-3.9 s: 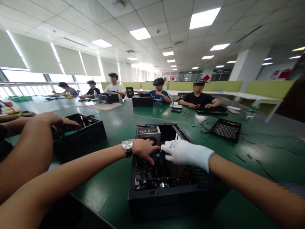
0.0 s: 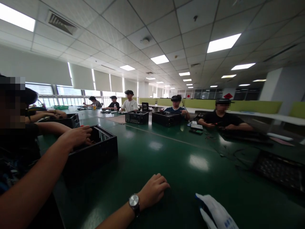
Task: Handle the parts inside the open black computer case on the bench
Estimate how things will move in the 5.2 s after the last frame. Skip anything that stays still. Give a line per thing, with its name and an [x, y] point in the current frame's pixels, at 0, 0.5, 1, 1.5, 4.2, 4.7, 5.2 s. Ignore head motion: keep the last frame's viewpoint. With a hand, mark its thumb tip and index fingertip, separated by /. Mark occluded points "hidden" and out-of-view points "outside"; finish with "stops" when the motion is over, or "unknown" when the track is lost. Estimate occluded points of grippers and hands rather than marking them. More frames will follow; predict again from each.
large open black computer case with metal drive cage: [167, 118] [167, 118] [168, 137] [175, 150] [99, 151] stops
open black computer case with dark fan: [137, 117] [137, 117] [137, 117] [137, 117] [137, 117] [170, 136] [174, 162]
left hand: [162, 190]/[170, 188] [162, 188]/[168, 186] [163, 134]/[163, 129] [174, 158]/[167, 152] [152, 183]/[141, 195] [184, 142]/[181, 138] [192, 167]/[180, 171]
right hand: [205, 214]/[198, 198] [202, 211]/[198, 196] [197, 223]/[189, 203] [225, 222]/[215, 197] [156, 216]/[152, 202] unknown

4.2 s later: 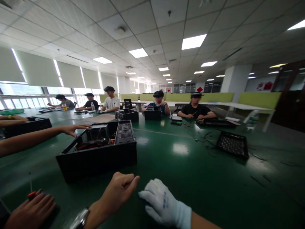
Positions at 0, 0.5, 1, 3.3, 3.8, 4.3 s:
open black computer case with dark fan: [152, 114] [157, 130] [167, 158] [129, 227] hidden [120, 178]
left hand: [137, 177]/[126, 191] [165, 133]/[163, 129] [172, 154]/[163, 159] outside/[154, 195] outside/[198, 223] [116, 201]/[132, 184]

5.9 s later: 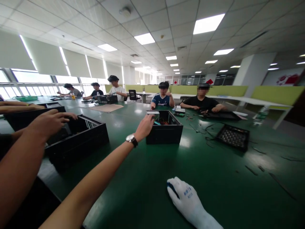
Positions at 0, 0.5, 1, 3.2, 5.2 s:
open black computer case with turquoise fan: [164, 127] [164, 127] [167, 160] [163, 160] [74, 142]
left hand: [153, 120]/[154, 118] [163, 131]/[161, 127] [171, 174]/[166, 176] [155, 188]/[166, 170] [162, 166]/[166, 162]
right hand: [170, 188]/[167, 182] [184, 207]/[176, 188] [205, 195]/[198, 170] unknown

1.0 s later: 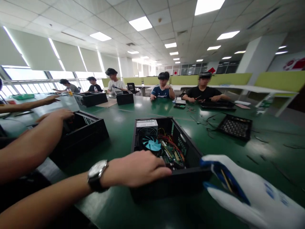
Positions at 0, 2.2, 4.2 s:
open black computer case with turquoise fan: [167, 156] [162, 155] [71, 140]
left hand: [171, 171]/[166, 171] [154, 183]/[166, 165] [162, 159]/[166, 155]

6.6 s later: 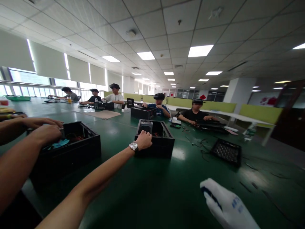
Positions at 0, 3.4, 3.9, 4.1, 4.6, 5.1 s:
open black computer case with grey power supply: [155, 139] [69, 144] stops
large open black computer case with metal drive cage: [143, 113] [143, 113] [160, 127] [162, 134] [163, 160] [162, 206]
left hand: [153, 144]/[150, 141] [150, 160]/[150, 154] [158, 129]/[157, 126] [157, 133]/[155, 130] [165, 177]/[156, 177] [149, 188]/[157, 170]
right hand: [206, 187]/[199, 182] [165, 190]/[162, 183] unknown

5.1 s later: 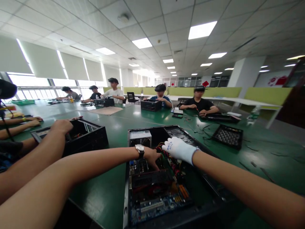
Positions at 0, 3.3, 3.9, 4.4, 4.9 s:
large open black computer case with metal drive cage: [167, 181] [112, 126] stops
open black computer case with dark fan: [151, 105] [151, 105] [151, 105] [151, 105] [164, 118]
left hand: [156, 169]/[161, 155] [167, 164]/[172, 160] [167, 162]/[171, 160] [163, 142]/[165, 139] [163, 119]/[158, 121]

